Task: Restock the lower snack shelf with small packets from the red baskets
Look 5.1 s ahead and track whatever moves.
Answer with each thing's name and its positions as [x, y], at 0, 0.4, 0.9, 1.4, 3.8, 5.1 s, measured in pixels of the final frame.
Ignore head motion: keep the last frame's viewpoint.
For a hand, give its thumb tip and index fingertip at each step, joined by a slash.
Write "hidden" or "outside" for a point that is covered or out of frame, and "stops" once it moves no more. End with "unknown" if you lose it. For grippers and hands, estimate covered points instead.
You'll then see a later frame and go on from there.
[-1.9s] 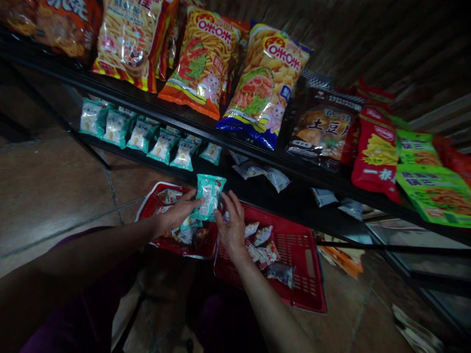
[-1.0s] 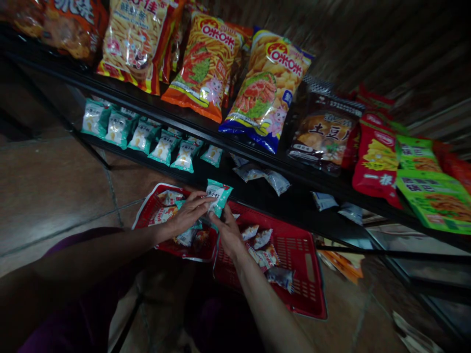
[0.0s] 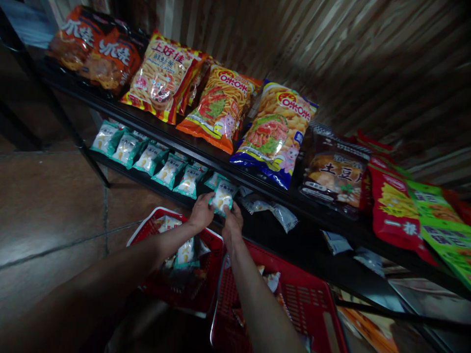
small teal and white snack packet: [224, 197] [218, 190] [216, 187] stops
small teal and white snack packet: [185, 253] [185, 253] [185, 253] [185, 253] [185, 253] [208, 247]
right hand: [225, 204]/[232, 200] [219, 198]/[227, 194] stops

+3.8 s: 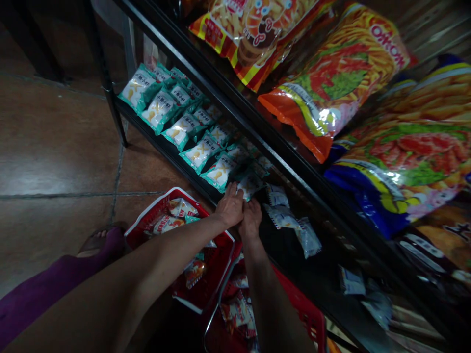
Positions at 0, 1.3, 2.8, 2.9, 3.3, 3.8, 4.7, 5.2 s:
small teal and white snack packet: [193, 235] [239, 260] [243, 253] [243, 254] [242, 256] [242, 281] [249, 291] [249, 290]

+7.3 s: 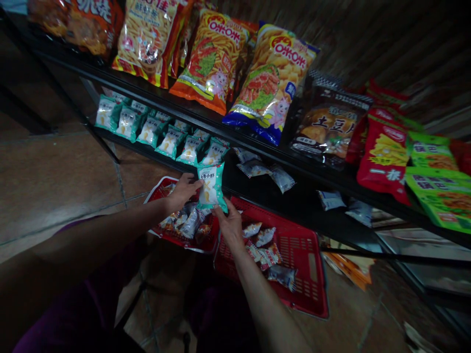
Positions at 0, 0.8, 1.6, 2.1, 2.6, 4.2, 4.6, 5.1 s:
small teal and white snack packet: [211, 186] [205, 189] [199, 189] [199, 189] [201, 191] stops
right hand: [216, 205]/[217, 196] [202, 219]/[203, 199] [208, 213]/[205, 203] [201, 216]/[204, 202] [199, 216]/[204, 199] [207, 211]/[207, 200] [210, 204]/[210, 200] [216, 205]/[211, 201]

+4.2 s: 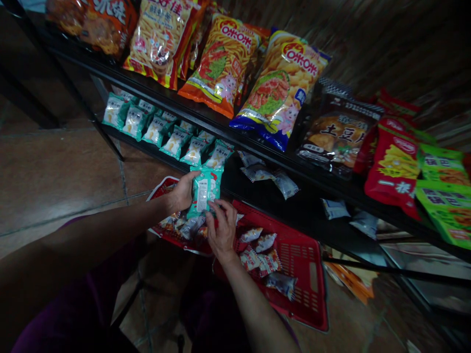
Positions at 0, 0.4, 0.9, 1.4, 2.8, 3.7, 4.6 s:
small teal and white snack packet: [205, 192] [204, 192] [207, 190] [209, 190] [216, 190] [210, 200] [218, 183]
right hand: [209, 213]/[209, 202] [213, 207]/[213, 202] [218, 207]/[213, 204] [222, 204]/[221, 197] [210, 209]/[222, 193] [211, 208]/[213, 204] [212, 195]/[219, 187]

